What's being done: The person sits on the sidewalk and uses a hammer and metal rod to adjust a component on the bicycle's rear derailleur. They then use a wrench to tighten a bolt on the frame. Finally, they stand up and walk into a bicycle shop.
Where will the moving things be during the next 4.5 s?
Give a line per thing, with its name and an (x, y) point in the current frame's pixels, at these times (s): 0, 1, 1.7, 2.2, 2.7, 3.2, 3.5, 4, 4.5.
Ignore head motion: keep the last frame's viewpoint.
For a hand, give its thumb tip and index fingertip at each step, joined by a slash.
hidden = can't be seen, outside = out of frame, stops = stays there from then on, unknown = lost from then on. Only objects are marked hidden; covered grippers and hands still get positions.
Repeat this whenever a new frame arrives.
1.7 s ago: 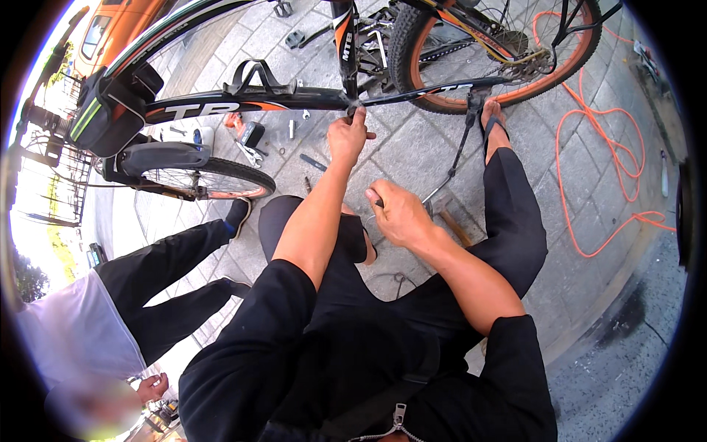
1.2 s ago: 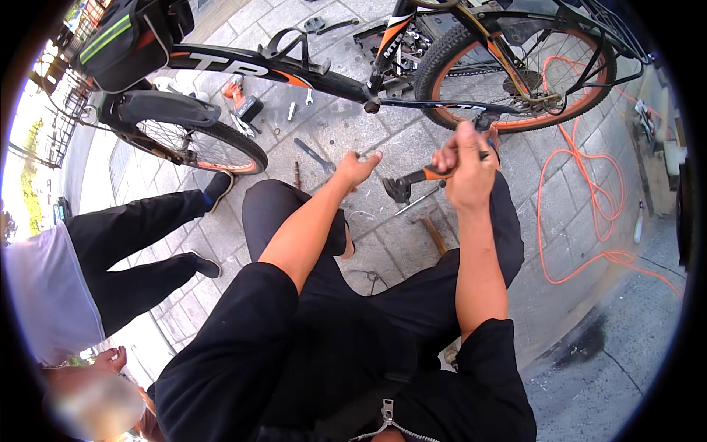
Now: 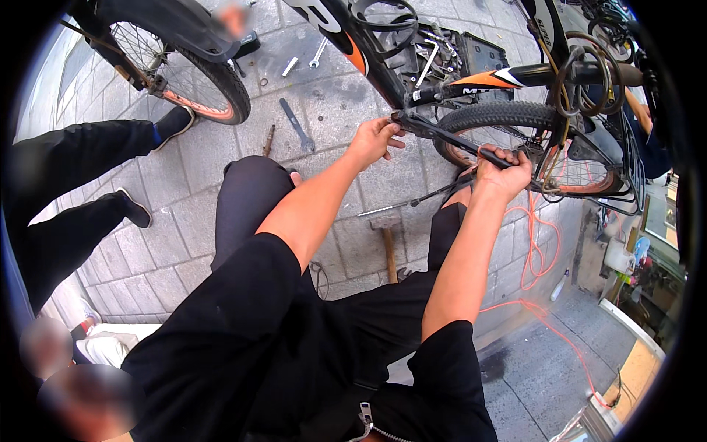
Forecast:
pipe wrench with orange and black handle: (451, 137) (347, 130) (333, 221) (366, 230) (377, 223) (375, 222) (377, 223) (369, 223) (367, 225)
left hand: (398, 127)/(403, 126) (316, 265)/(322, 260) (387, 150)/(366, 146) (407, 120)/(386, 129) (399, 113)/(393, 126) (401, 116)/(392, 128) (397, 111)/(394, 126) (398, 116)/(392, 124) (383, 109)/(397, 125)
right hand: (520, 154)/(516, 161) (297, 144)/(297, 139) (333, 231)/(339, 224) (351, 233)/(361, 232) (360, 224)/(367, 222) (362, 223)/(372, 220) (363, 225)/(373, 221) (357, 226)/(367, 222) (353, 226)/(365, 224)

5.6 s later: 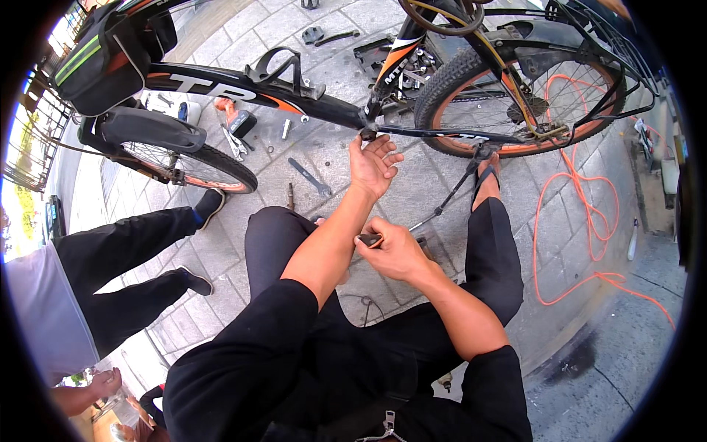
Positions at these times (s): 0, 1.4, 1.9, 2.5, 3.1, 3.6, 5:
pipe wrench with orange and black handle: (372, 240) (371, 238) (370, 237) (369, 235) (368, 237) (370, 237) (396, 232)
round metal bottom bracket cup: (368, 135) (367, 133) (365, 136) (367, 135) (367, 135) (371, 142) (329, 121)
left hand: (355, 134)/(382, 140) (367, 132)/(373, 140) (362, 138)/(375, 138) (359, 135)/(376, 139) (361, 132)/(374, 140) (362, 144)/(380, 149) (275, 133)/(280, 124)
right hand: (360, 244)/(368, 239) (358, 239)/(368, 237) (358, 243)/(368, 236) (359, 242)/(368, 233) (357, 242)/(368, 236) (359, 243)/(369, 236) (539, 331)/(545, 316)

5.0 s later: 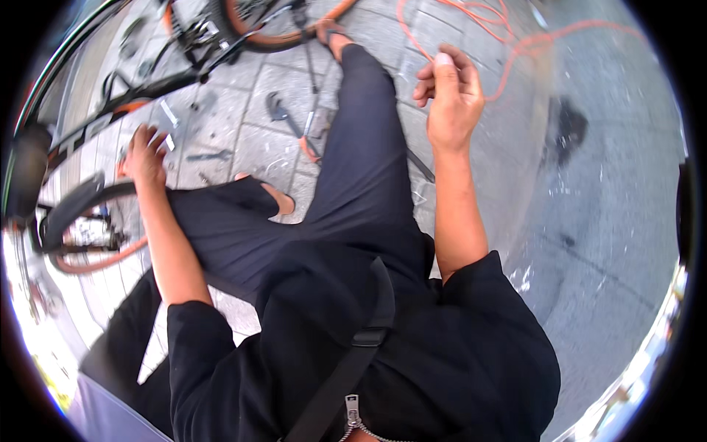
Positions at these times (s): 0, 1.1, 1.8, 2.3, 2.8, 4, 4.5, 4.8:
grimy oil squeeze bottle: (454, 226) (454, 226) (494, 164) (241, 75) (214, 115) (212, 104) (215, 96) (222, 80)
left hand: (143, 124)/(147, 121) (142, 109)/(142, 109) (137, 111)/(141, 110) (129, 125)/(136, 118) (125, 125)/(130, 117) (120, 131)/(126, 120) stops
right hand: (440, 66)/(437, 57) (431, 239)/(447, 239) (478, 154)/(493, 154) (292, 48)/(304, 32) (235, 107)/(253, 103) (238, 104)/(265, 86) (246, 102)/(264, 78) (270, 78)/(266, 58)

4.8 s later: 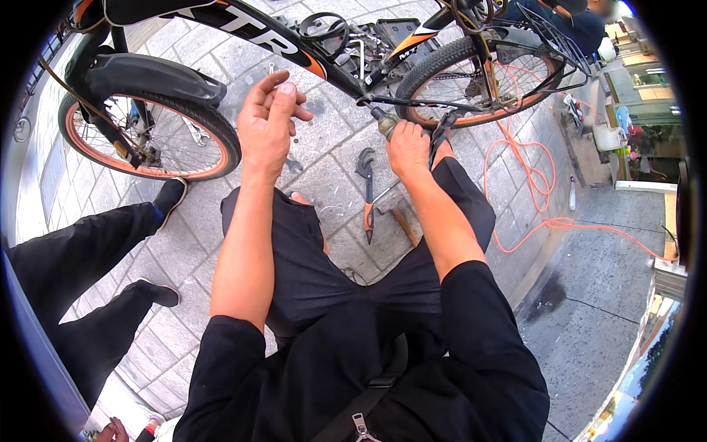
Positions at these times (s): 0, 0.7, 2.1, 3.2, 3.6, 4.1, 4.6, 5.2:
grimy oil squeeze bottle: (390, 127) (395, 127) (495, 274) (443, 344) (443, 344) hidden hidden hidden
left hand: (289, 85)/(289, 77) (296, 84)/(294, 76) (327, 92)/(317, 81) (372, 81)/(359, 77) (343, 74)/(353, 79) (351, 96)/(365, 97) (398, 123)/(390, 122) (589, 102)/(569, 102)
right hand: (394, 142)/(405, 126) (396, 141)/(409, 125) (484, 264)/(493, 272) (442, 295)/(435, 302) (500, 399)/(499, 391) (466, 379)/(460, 370) (624, 272)/(624, 257) unknown

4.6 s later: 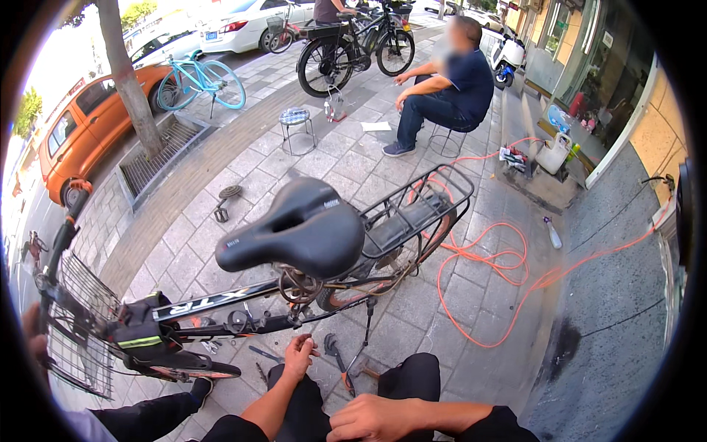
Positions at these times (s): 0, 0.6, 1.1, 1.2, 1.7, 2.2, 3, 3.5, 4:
left hand: (311, 341)/(312, 336) (395, 299)/(393, 295) (565, 238)/(554, 245) (579, 234)/(567, 240) (530, 178)/(523, 186) (501, 109)/(495, 116) (505, 76)/(505, 81) (495, 72)/(497, 73) (548, 73)/(547, 75)

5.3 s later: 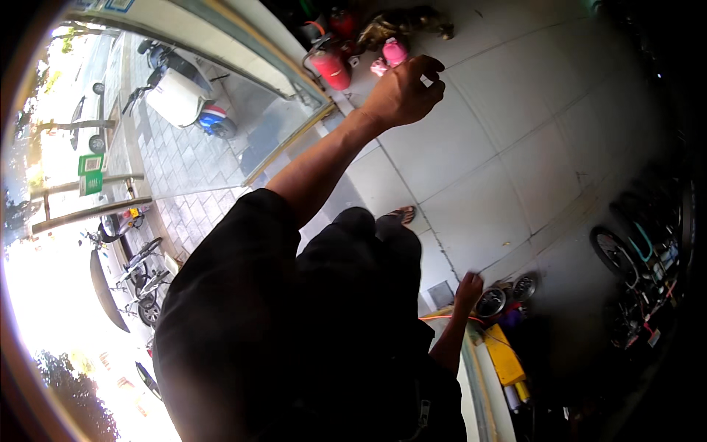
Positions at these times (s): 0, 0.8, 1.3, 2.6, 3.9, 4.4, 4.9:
left hand: (440, 86)/(438, 72) (520, 49)/(511, 46) (499, 44)/(495, 51) outside outside outside outside
right hand: (469, 274)/(471, 274) (559, 201)/(558, 206) (604, 75)/(603, 76) (610, 15)/(611, 21) outside outside outside

